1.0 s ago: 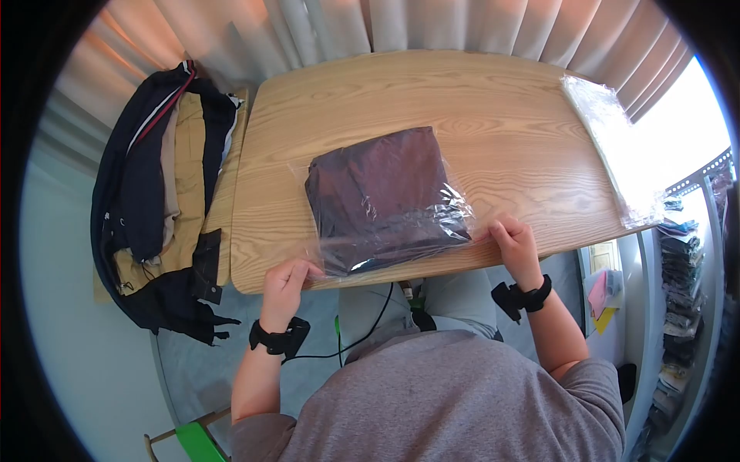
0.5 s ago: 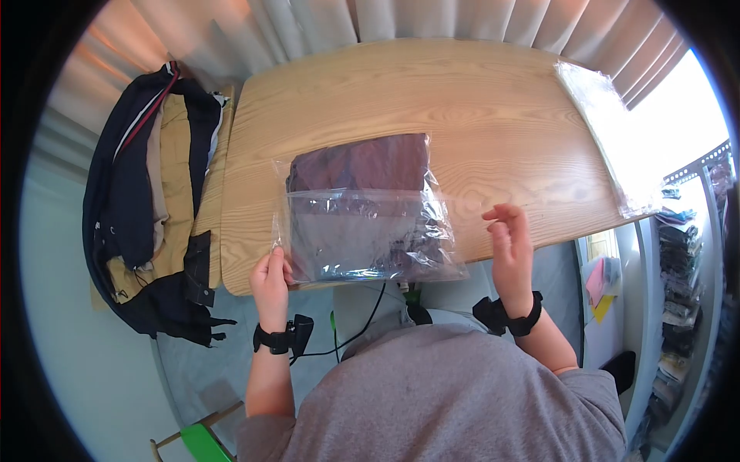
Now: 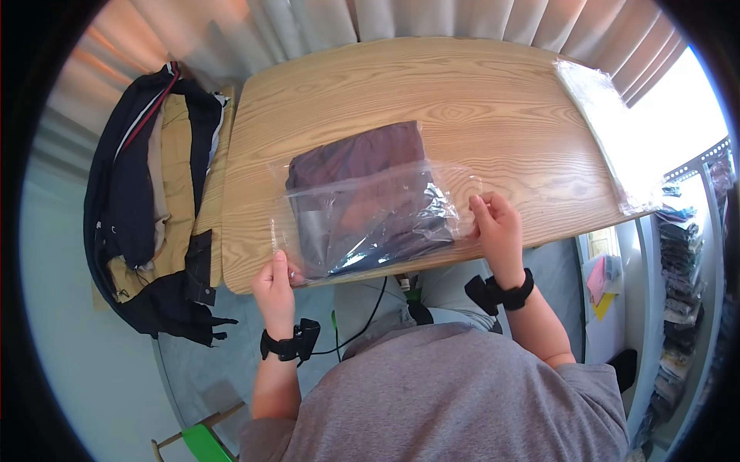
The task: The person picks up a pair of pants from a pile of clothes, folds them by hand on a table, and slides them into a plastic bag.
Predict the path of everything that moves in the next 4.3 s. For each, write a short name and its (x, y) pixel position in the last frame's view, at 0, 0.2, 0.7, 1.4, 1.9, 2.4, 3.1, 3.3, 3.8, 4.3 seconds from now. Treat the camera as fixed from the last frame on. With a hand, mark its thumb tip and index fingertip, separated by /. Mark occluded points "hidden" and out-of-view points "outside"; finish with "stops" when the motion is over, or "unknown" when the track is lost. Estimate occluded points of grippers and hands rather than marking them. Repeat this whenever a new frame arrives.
dark folded pants in clear plastic bag: (364, 202) (364, 201) (358, 199) (355, 197) (358, 196) (357, 191) (358, 191) (358, 192) (356, 189) (350, 188)
right hand: (473, 197)/(470, 210) (460, 192)/(462, 203) (379, 246)/(365, 213) (383, 237)/(362, 208) (383, 235)/(364, 207) (394, 219)/(366, 197) (398, 217)/(367, 193) (423, 208)/(382, 189) (435, 238)/(408, 200) (456, 227)/(428, 187)

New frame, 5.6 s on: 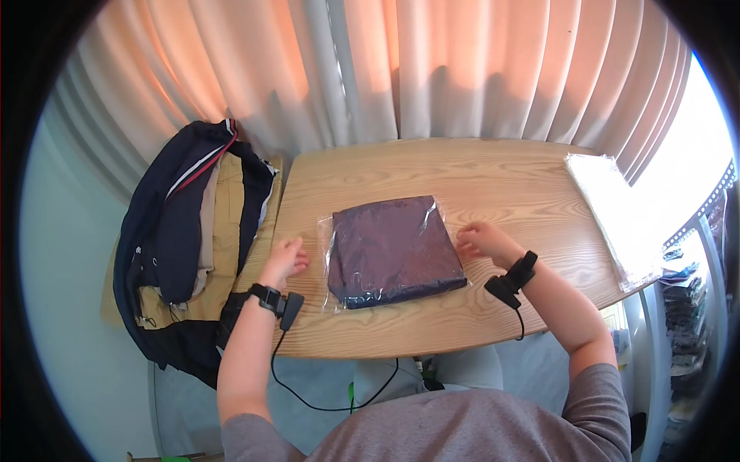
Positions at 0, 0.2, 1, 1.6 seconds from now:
left hand: (303, 236)/(306, 247) (304, 218)/(309, 228) (312, 214)/(315, 225) (313, 226)/(315, 239)
right hand: (456, 233)/(453, 237) (449, 209)/(448, 214) (442, 200)/(444, 209) (447, 207)/(446, 221)

